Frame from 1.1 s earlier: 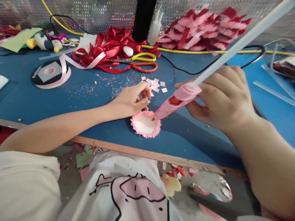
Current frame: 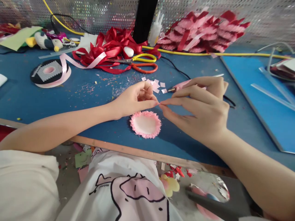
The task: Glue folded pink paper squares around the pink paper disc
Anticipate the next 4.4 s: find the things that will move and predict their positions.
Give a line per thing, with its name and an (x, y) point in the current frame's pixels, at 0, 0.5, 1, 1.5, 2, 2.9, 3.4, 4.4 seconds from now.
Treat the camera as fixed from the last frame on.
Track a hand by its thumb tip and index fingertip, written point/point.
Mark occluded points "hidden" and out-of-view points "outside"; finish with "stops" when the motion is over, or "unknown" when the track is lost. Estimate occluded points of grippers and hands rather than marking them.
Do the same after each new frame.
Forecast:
small pink paper square: (159, 104) (161, 104) (161, 103) (162, 106) (153, 115) stops
left hand: (156, 104)/(147, 97) (156, 102)/(150, 93) (158, 109)/(152, 94) (152, 113)/(156, 102) (139, 120)/(155, 111) (138, 120)/(156, 112) (139, 121)/(155, 113) (138, 122)/(158, 111)
right hand: (160, 102)/(161, 104) (162, 102)/(165, 102) (161, 107)/(163, 100) (164, 104)/(164, 104) (157, 114)/(155, 115) (156, 113)/(155, 116) (153, 114)/(155, 116) (154, 115)/(156, 113)

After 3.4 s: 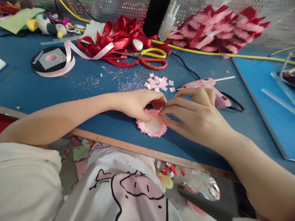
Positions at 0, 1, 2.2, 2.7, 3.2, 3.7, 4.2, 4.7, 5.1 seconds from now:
small pink paper square: hidden hidden hidden hidden hidden hidden hidden (158, 91) (155, 101)
left hand: (144, 119)/(162, 111) (144, 119)/(165, 109) (144, 116)/(166, 108) (145, 118)/(166, 108) (155, 114)/(168, 105) (140, 84)/(146, 85) (147, 89)/(153, 89) (153, 94)/(158, 89) (155, 102)/(157, 102)
right hand: (160, 113)/(162, 114) (161, 113)/(163, 112) (160, 112)/(163, 114) (163, 112)/(160, 114) (174, 98)/(174, 100) (187, 87)/(202, 101) (188, 85)/(201, 105) (194, 85)/(203, 92) (197, 92)/(202, 95)

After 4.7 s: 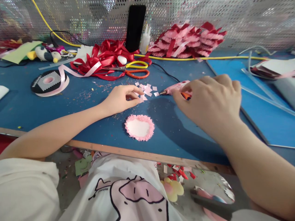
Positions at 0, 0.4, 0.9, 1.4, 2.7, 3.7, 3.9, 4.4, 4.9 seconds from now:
pink hot glue gun: (181, 87) (182, 87) (172, 82) (163, 86) (164, 85) (182, 82) (182, 88) (179, 83) (179, 83)
small pink paper square: (143, 98) (143, 107) (140, 106) (140, 107) (140, 107) (142, 103) (143, 100) (148, 102) (149, 105)
left hand: (140, 102)/(143, 96) (142, 108)/(144, 108) (136, 104)/(141, 105) (136, 104)/(140, 105) (134, 106)/(139, 107) (138, 102)/(139, 105) (139, 99)/(141, 102) (146, 100)/(146, 102) (150, 105)/(148, 103)
right hand: (174, 89)/(184, 95) (181, 94)/(186, 97) (170, 97)/(182, 89) (165, 100)/(176, 94) (168, 97)/(172, 95) (179, 94)/(188, 91) (176, 95)/(182, 87) (153, 102)/(151, 103) (152, 103)/(151, 105)

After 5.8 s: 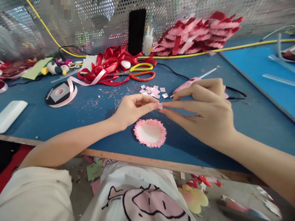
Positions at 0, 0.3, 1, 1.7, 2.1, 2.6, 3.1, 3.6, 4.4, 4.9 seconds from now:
small pink paper square: (160, 106) (160, 107) (165, 106) (167, 107) (165, 107) (159, 111) (160, 110) (159, 116) (156, 117) (159, 120)
left hand: (167, 107)/(158, 105) (167, 107)/(158, 106) (167, 110)/(165, 106) (173, 116)/(167, 109) (169, 110)/(164, 110) (154, 110)/(157, 112) (157, 110)/(158, 111) (159, 118)/(155, 118) (151, 122)/(153, 120) (155, 123)/(155, 122)
right hand: (161, 109)/(161, 107) (161, 109)/(160, 107) (168, 105)/(165, 108) (169, 106)/(163, 112) (167, 106)/(165, 109) (160, 109)/(163, 110) (162, 111)/(163, 109) (162, 115)/(160, 114) (158, 115)/(155, 116) (159, 115)/(161, 117)

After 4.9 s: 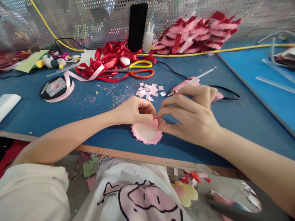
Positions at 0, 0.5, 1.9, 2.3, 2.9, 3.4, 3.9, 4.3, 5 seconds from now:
pink hot glue gun: (189, 83) (189, 83) (189, 83) (189, 83) (189, 83) (189, 83) (189, 83) (189, 83) (184, 80)
pink frilled paper disc: (147, 131) (147, 131) (147, 131) (147, 131) (146, 130) (148, 125) stops
small pink paper square: (156, 117) (158, 111) (159, 108) (157, 108) (156, 101) (152, 100) (152, 104) (150, 104) (147, 101)
left hand: (152, 121)/(152, 119) (162, 119)/(155, 113) (163, 114)/(155, 111) (160, 114)/(154, 111) (159, 103)/(153, 105) (152, 100)/(147, 103) (149, 106)/(149, 108) (147, 106)/(145, 107) (143, 102)/(143, 103)
right hand: (156, 113)/(158, 115) (159, 107)/(162, 110) (159, 106)/(162, 107) (158, 107)/(160, 107) (156, 140)/(159, 135) (179, 94)/(177, 95) (188, 89)/(196, 88) (188, 92)/(205, 92) (175, 94)/(182, 84)

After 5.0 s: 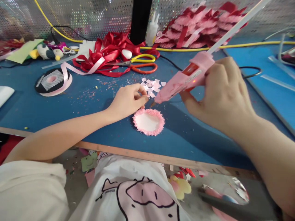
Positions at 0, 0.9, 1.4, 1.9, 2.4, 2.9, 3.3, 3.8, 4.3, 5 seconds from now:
pink hot glue gun: (190, 75) (176, 90) (174, 96) (186, 87) (195, 81) stops
small pink paper square: (148, 97) (149, 97) (149, 96) (153, 98) (159, 104) (160, 103) (155, 110) (151, 113) stops
left hand: (145, 98)/(144, 99) (145, 99)/(144, 100) (147, 97)/(146, 101) (150, 99)/(149, 102) (159, 104)/(154, 108) (158, 103)/(156, 108) (151, 95)/(155, 100) (152, 94)/(155, 101) (152, 97)/(158, 102) (152, 97)/(156, 102)
right hand: (178, 90)/(186, 79) (181, 91)/(176, 82) (175, 97)/(174, 86) unknown

